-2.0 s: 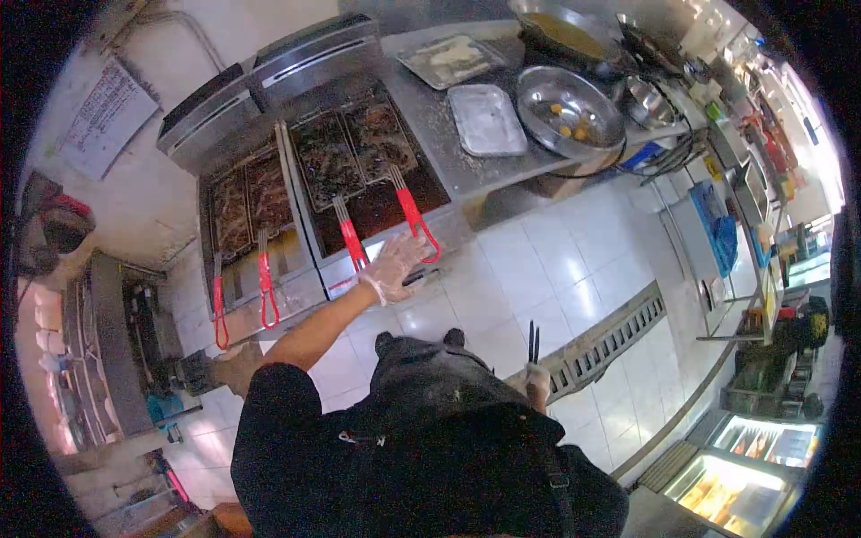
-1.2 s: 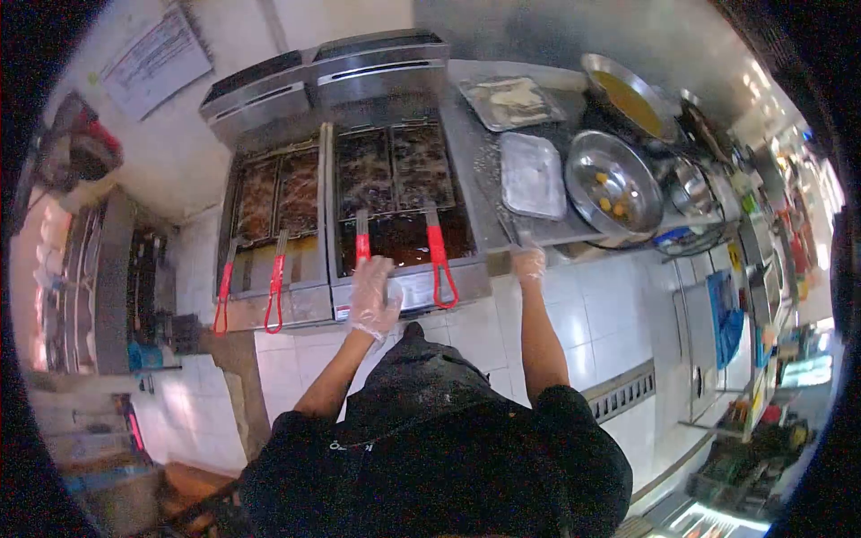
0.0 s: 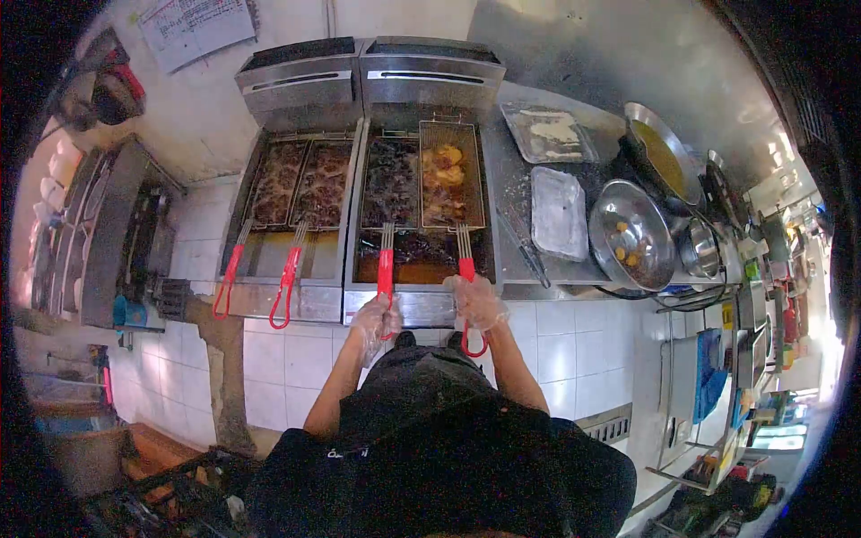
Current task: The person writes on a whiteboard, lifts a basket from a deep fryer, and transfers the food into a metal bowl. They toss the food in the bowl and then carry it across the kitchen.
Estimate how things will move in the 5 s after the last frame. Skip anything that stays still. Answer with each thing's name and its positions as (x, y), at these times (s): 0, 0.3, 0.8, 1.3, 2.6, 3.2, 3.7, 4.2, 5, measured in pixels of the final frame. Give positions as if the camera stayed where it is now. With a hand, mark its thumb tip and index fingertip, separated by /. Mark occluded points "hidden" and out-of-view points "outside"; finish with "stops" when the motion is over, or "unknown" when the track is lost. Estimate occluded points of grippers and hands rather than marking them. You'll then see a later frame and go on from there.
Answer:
red-handled fryer basket: (451, 175) (451, 182) (452, 184) (455, 181) (448, 177) (448, 185) (451, 185) (456, 192) (456, 192)
left hand: (390, 294)/(399, 301) (391, 293)/(401, 299) (402, 276)/(403, 285) (402, 288)/(405, 299) (400, 275)/(404, 284) (399, 284)/(399, 287) (398, 291)/(396, 300) (414, 324)/(388, 298) (554, 389)/(553, 369)
right hand: (461, 289)/(454, 286) (455, 271)/(458, 281) (451, 278)/(446, 280) (454, 278)/(448, 280) (454, 277)/(452, 287) (446, 280)/(446, 289) (452, 315)/(460, 309) (532, 418)/(524, 419) (529, 471)/(525, 468)

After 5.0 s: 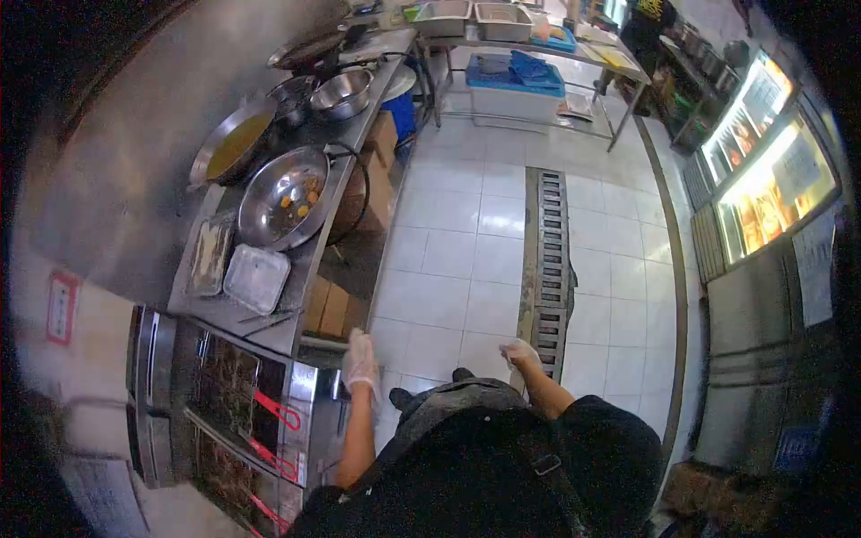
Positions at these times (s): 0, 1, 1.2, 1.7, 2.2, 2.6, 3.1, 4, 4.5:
large steel bowl: (285, 198) (285, 198) (285, 198) (354, 183) (454, 144) (459, 138) (462, 136) (441, 130) (458, 164)
bunch of golden fried balls: (303, 203) (303, 203) (303, 203) (346, 192) (462, 182) (460, 173) (461, 168) (438, 172) (464, 207)
left hand: (369, 344)/(356, 338) (388, 456)/(396, 453) (404, 452)/(407, 455) (371, 309)/(366, 307) (417, 121)/(409, 117) (446, 185)/(446, 180) (458, 190)/(452, 184) (393, 118)/(396, 125) (389, 167)/(390, 172)
right hand: (511, 351)/(509, 353) (392, 297)/(388, 290) (333, 213)/(329, 217) (415, 198)/(418, 204) (528, 188)/(527, 190) (496, 188)/(499, 199) (493, 186)/(494, 196) (497, 179)/(504, 184) (521, 197)/(530, 206)

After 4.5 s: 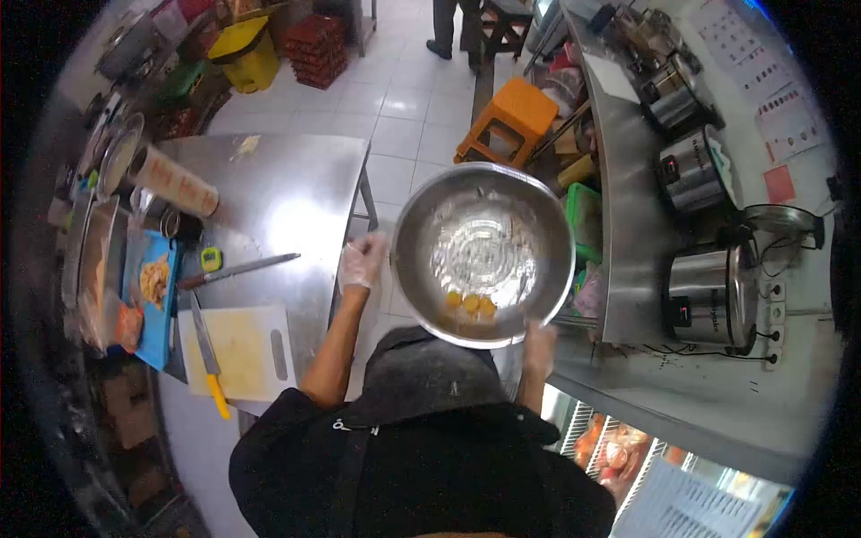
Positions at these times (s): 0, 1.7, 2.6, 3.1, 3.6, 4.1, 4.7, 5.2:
large steel bowl: (483, 254) (529, 113) outside outside outside outside outside outside
bunch of golden fried balls: (471, 305) (519, 122) (443, 7) outside outside outside outside hidden
left hand: (395, 233)/(393, 235) (478, 137)/(463, 139) (423, 1)/(417, 5) outside outside outside outside outside
right hand: (536, 315)/(540, 323) (511, 136)/(515, 133) (443, 9)/(445, 13) outside outside outside outside outside

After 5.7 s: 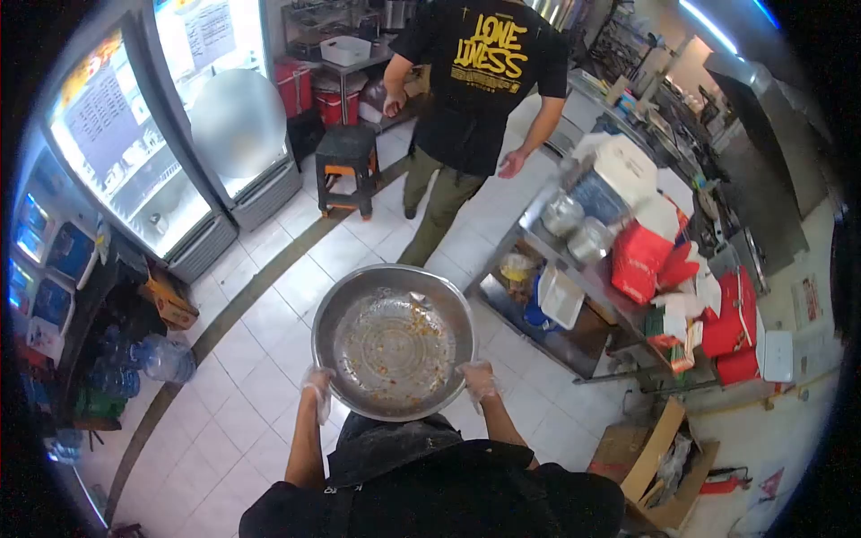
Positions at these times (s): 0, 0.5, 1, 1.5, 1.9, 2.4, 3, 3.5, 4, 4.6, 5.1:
large steel bowl: (394, 343) (445, 246) (490, 143) (568, 130) (587, 104) (591, 102) (579, 78) (578, 72) (611, 81) (637, 107) (660, 136)
left hand: (339, 373)/(338, 364) (395, 234)/(388, 239) (451, 125)/(449, 135) (535, 92)/(532, 99) (541, 84)/(537, 90) (565, 75)/(562, 81) (569, 84)/(569, 91) (554, 66)/(554, 71) (574, 69)/(572, 73) (604, 92)/(603, 95) (638, 111)/(637, 112)
right hand: (463, 370)/(468, 373) (488, 297)/(486, 294) (526, 180)/(525, 184) (582, 153)/(582, 163) (601, 123)/(599, 127) (605, 116)/(602, 118) (588, 92)/(587, 95) (584, 82)/(584, 84) (611, 87)/(611, 89) (634, 108)/(633, 109) (651, 130)/(650, 131)

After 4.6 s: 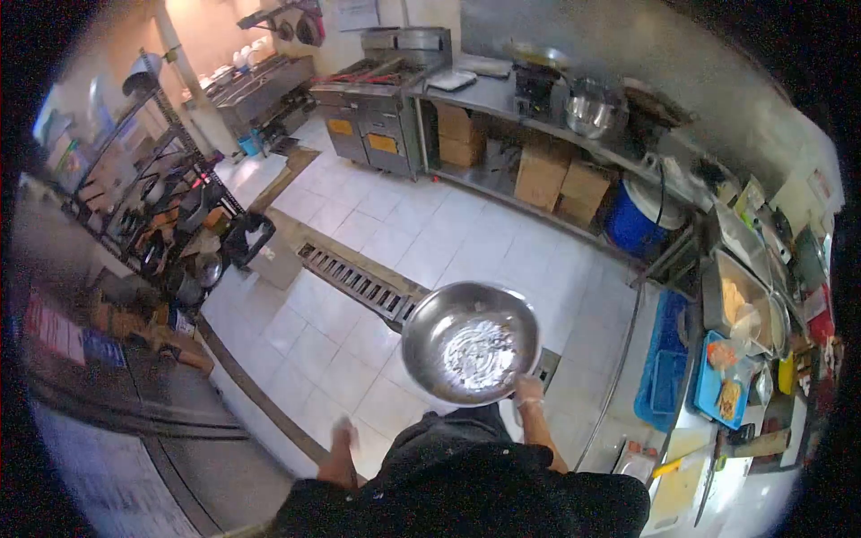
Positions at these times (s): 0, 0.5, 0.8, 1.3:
large steel bowl: (471, 343) (521, 259) (532, 207) (551, 169)
left hand: (355, 419)/(364, 421) (371, 286)/(379, 289) (374, 269)/(380, 273) (392, 168)/(396, 175)
right hand: (521, 378)/(521, 379) (531, 298)/(533, 301) (528, 237)/(536, 241) (544, 192)/(552, 191)

